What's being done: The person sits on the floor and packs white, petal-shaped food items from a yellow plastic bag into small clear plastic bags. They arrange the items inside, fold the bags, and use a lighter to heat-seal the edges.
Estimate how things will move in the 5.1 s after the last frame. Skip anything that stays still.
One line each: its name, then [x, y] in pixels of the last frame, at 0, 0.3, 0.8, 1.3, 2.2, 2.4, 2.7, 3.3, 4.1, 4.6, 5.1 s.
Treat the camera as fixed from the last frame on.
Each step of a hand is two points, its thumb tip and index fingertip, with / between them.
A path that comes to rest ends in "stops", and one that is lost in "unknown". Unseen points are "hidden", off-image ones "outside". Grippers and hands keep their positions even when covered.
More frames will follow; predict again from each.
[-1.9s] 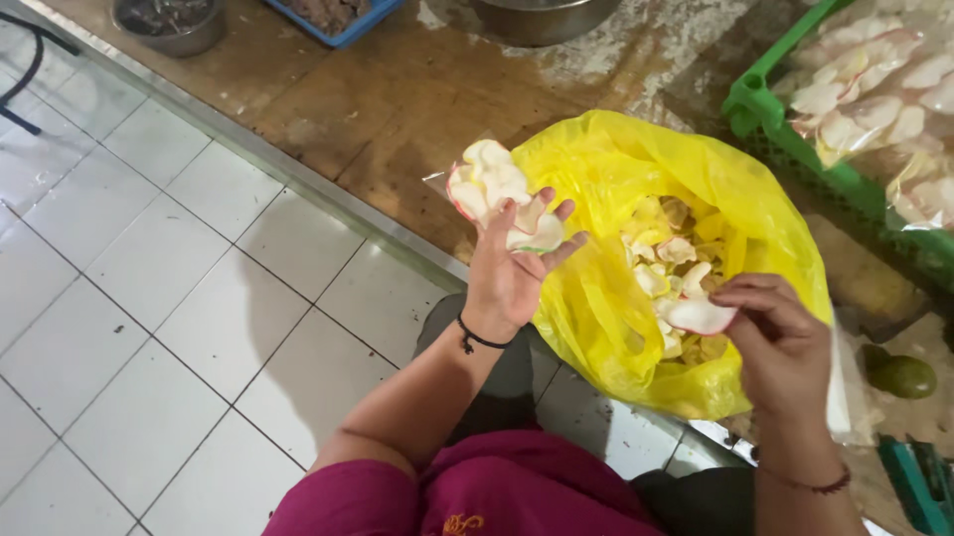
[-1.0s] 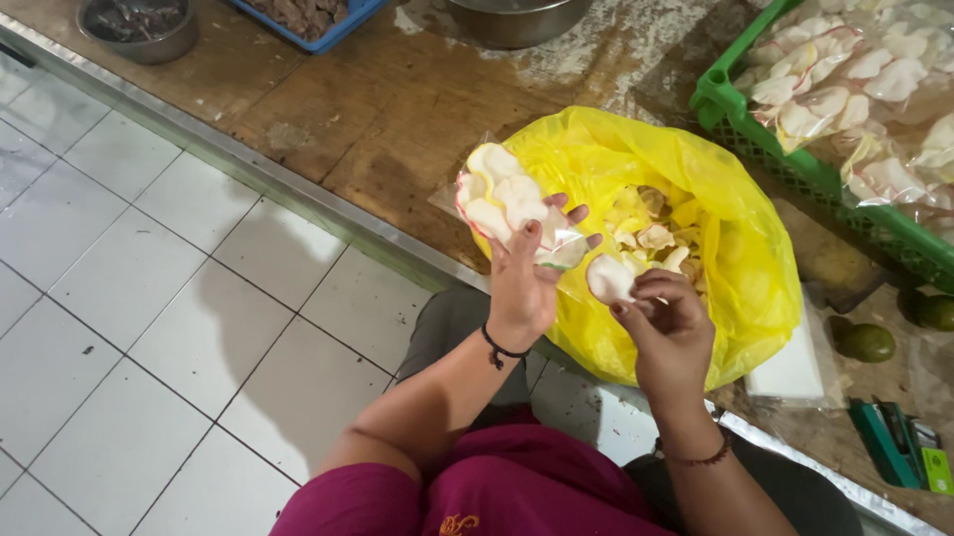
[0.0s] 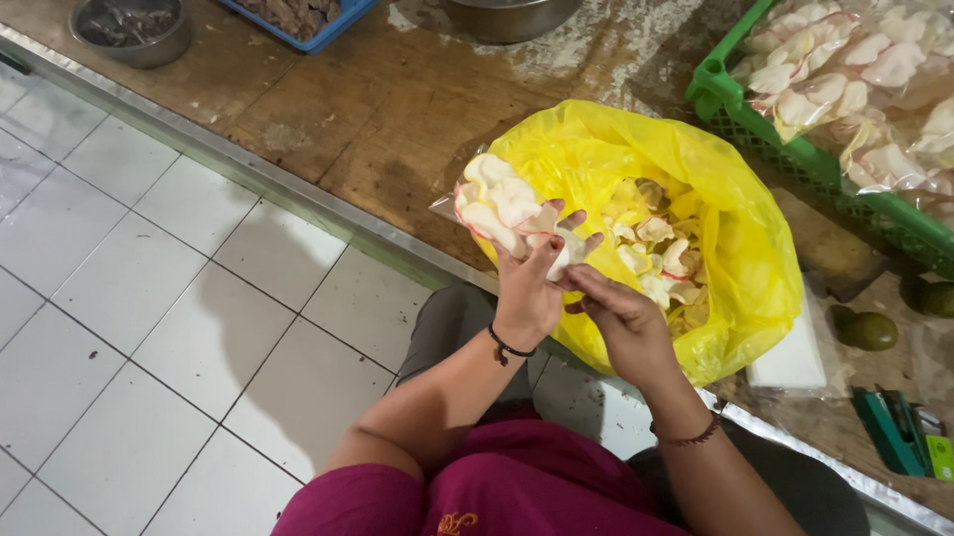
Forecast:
small clear plastic bag of crackers: [507, 210] [500, 214] [497, 217] [480, 195] [511, 196] [505, 198] [508, 198] [509, 194] [508, 219] [528, 232] [524, 231]
round white cracker with pink rim: [563, 253] [550, 257] [539, 253] [512, 231] [542, 239] [537, 240] [540, 241] [557, 235] hidden hidden hidden
wavy white cracker: hidden hidden hidden hidden [659, 310] [659, 310] [670, 294] [661, 286] [608, 291] [603, 289] [590, 286]
left hand: [557, 239]/[536, 203] [546, 242]/[538, 210] [530, 241]/[524, 214] [503, 212]/[498, 190] [533, 220]/[532, 196] [530, 222]/[526, 195] [532, 223]/[527, 191] [553, 217]/[541, 187] [561, 255]/[545, 213] [582, 279]/[571, 233] [545, 278]/[563, 237]
right hand: [588, 304]/[573, 276] [580, 326]/[549, 291] [571, 320]/[538, 276] [681, 263]/[675, 247] [709, 273]/[699, 250] [674, 304]/[670, 293] [675, 306]/[678, 294] [687, 308]/[688, 290] [634, 308]/[637, 300] [631, 312]/[629, 296] [615, 314]/[617, 302]

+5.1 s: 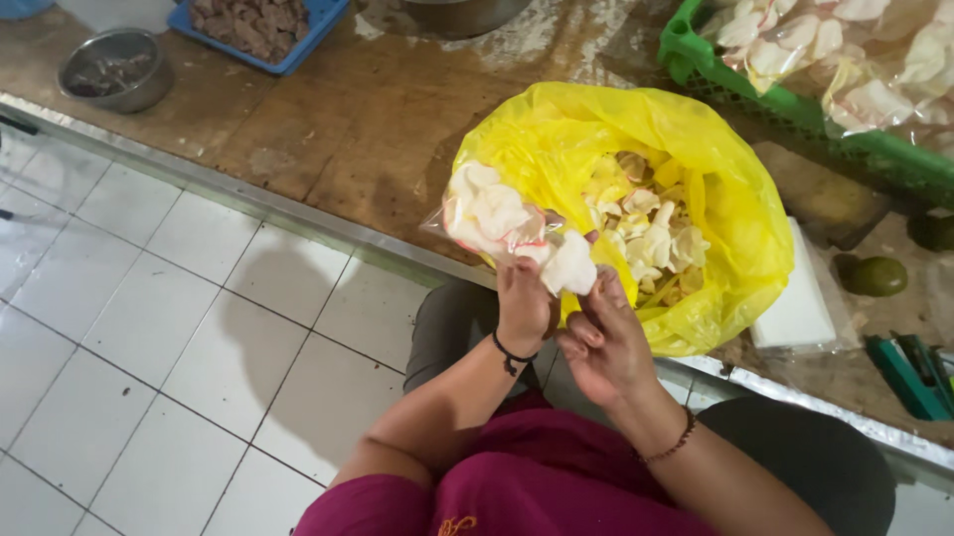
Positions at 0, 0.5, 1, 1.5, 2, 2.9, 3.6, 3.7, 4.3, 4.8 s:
small clear plastic bag of crackers: [495, 217] [431, 212] [423, 183] [423, 167] [420, 169] [487, 182] [496, 198] [496, 201] [496, 202] [469, 205]
wavy white cracker: [569, 264] [663, 236] hidden hidden hidden hidden hidden hidden hidden hidden
curled white cracker with red rim: hidden hidden hidden hidden [656, 168] [600, 238] [577, 219] [574, 218] [563, 217] [657, 224]
left hand: [520, 262]/[536, 219] [448, 225]/[452, 199] [436, 199]/[442, 177] [433, 183]/[441, 163] [434, 187]/[444, 170] [525, 195]/[506, 174] [558, 230]/[552, 201] [546, 220]/[523, 196] [538, 208]/[514, 191] [509, 210]/[487, 194]
right hand: [599, 289]/[600, 277] [689, 234]/[680, 225] [644, 188]/[639, 156] [656, 189]/[644, 166] [665, 176]/[675, 154] [611, 250]/[628, 231] [582, 231]/[602, 219] [577, 226]/[597, 217] [588, 225]/[585, 207] [669, 217]/[653, 201]

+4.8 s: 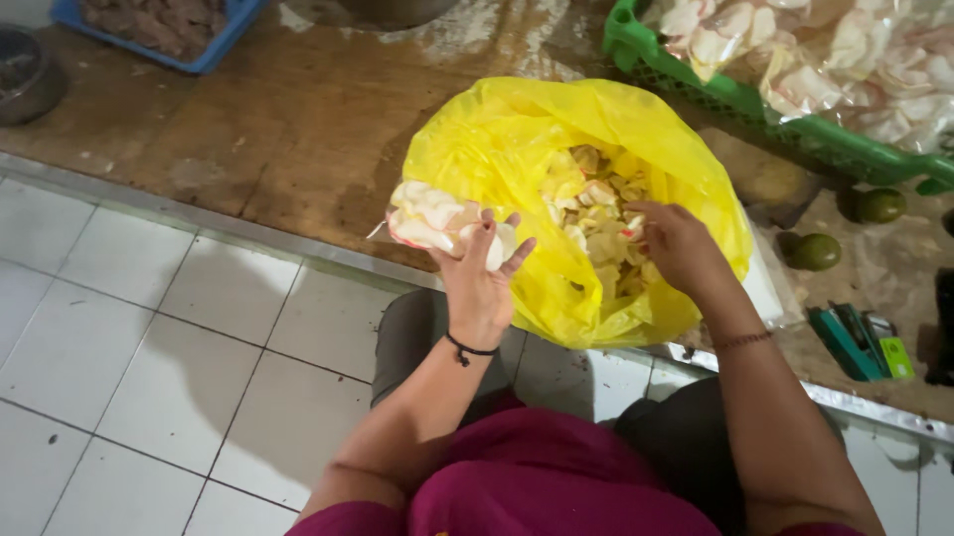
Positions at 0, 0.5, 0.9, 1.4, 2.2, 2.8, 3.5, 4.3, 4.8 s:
small clear plastic bag of crackers: [444, 223] [468, 217] [481, 217] [535, 221] [576, 217] [576, 241] [546, 223] [535, 223] [537, 228]
curled white cracker with red rim: [634, 228] [651, 236] [667, 241] [648, 242] hidden hidden hidden hidden hidden
small white cracker: hidden hidden hidden hidden hidden hidden hidden [634, 248] [611, 244]
left hand: [487, 226]/[461, 210] [508, 222]/[479, 202] [519, 222]/[493, 196] [576, 244]/[552, 210] [624, 263]/[607, 224] [619, 277]/[612, 254] [586, 246]/[561, 217] [599, 252]/[568, 203] [597, 258]/[576, 218]
right hand: [645, 220]/[628, 205] [649, 230]/[644, 222] [665, 244]/[648, 217] [660, 240]/[667, 225] [635, 264]/[640, 243] [663, 255]/[667, 246] [637, 273]/[645, 247] [644, 262]/[660, 255] [630, 267]/[627, 262]

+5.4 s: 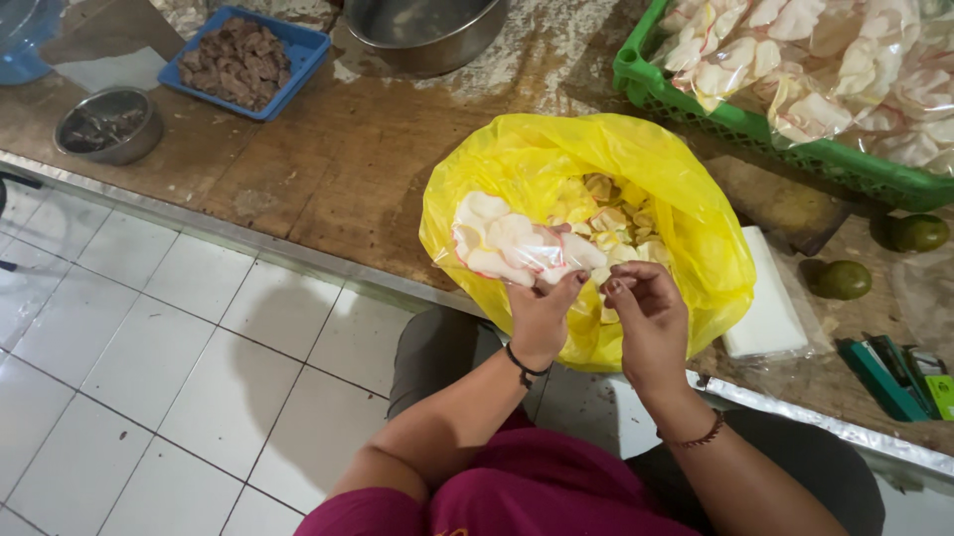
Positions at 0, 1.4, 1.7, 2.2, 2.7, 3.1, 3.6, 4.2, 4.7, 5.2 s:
small clear plastic bag of crackers: [520, 244] [509, 269] [495, 354] [453, 468] [449, 488] [462, 473] [483, 445] [498, 440] [497, 434] [494, 432]
left hand: [577, 277]/[554, 238] [439, 309]/[457, 233] [478, 342]/[477, 251] [490, 444]/[505, 397] [484, 485]/[498, 437] [497, 452]/[502, 426] [502, 433]/[503, 395] [504, 423]/[505, 380] [470, 385]/[481, 382] [475, 401]/[477, 388]
right hand: [613, 283]/[615, 273] [610, 276]/[602, 266] [562, 327]/[546, 314] [501, 457]/[494, 431] [501, 494]/[481, 465] [503, 468]/[487, 452] [553, 412]/[547, 392] [546, 404]/[544, 400] stops

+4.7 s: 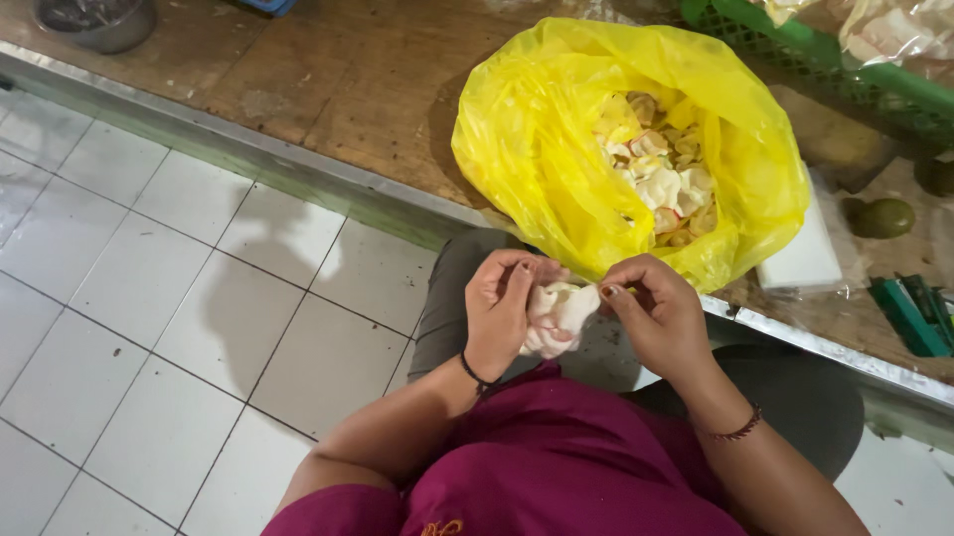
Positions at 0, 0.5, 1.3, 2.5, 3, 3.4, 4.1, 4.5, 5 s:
small clear plastic bag of crackers: [558, 317] [554, 316] [549, 312] [551, 336] stops
left hand: [532, 267]/[543, 265] [537, 283]/[541, 269] [517, 269]/[522, 271] [556, 296]/[524, 244] [560, 299]/[533, 247] [556, 300]/[554, 280] [545, 297]/[554, 295] [559, 304]/[565, 296] [554, 301]/[562, 295]
right hand: [610, 289]/[610, 287] [608, 290]/[608, 287] [596, 287]/[598, 286] [578, 306]/[580, 303] [584, 315]/[583, 308] [589, 315]/[586, 310] [599, 319]/[597, 313] [602, 319]/[600, 315] [608, 320]/[605, 314]

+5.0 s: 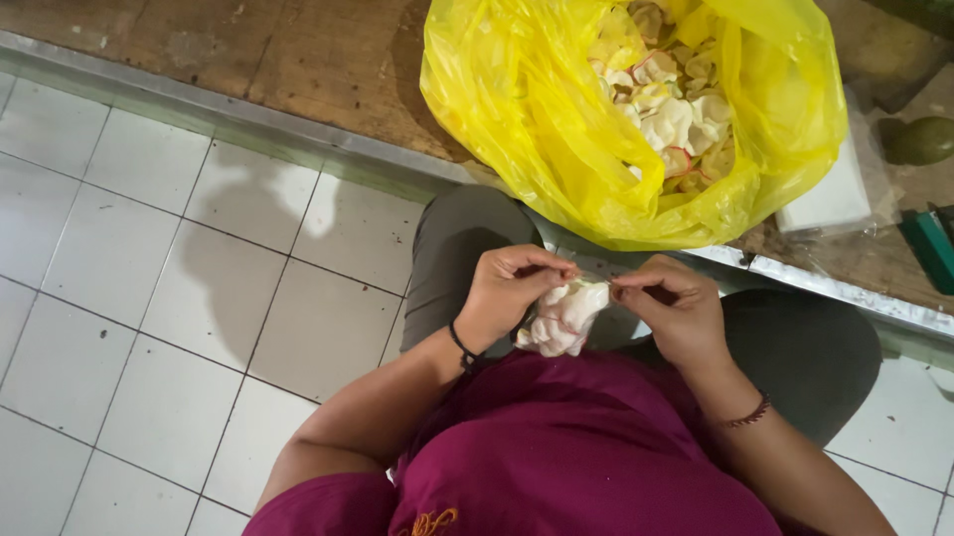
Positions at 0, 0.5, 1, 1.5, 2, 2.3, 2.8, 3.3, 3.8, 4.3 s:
left hand: [560, 275]/[568, 268] [558, 270]/[561, 273] [560, 283]/[556, 280] [568, 290]/[553, 288] [560, 288]/[545, 284] [558, 291]/[545, 288] [558, 291]/[546, 288] [564, 299]/[550, 296] [558, 298]/[566, 272] [586, 303]/[586, 296]
right hand: [620, 293]/[617, 287] [625, 290]/[622, 284] [610, 291]/[607, 288] [641, 276]/[624, 268] [627, 294]/[629, 289] [626, 302]/[629, 284] [621, 295]/[622, 298] [623, 309]/[609, 294] [612, 301]/[608, 291] [607, 304]/[608, 296]

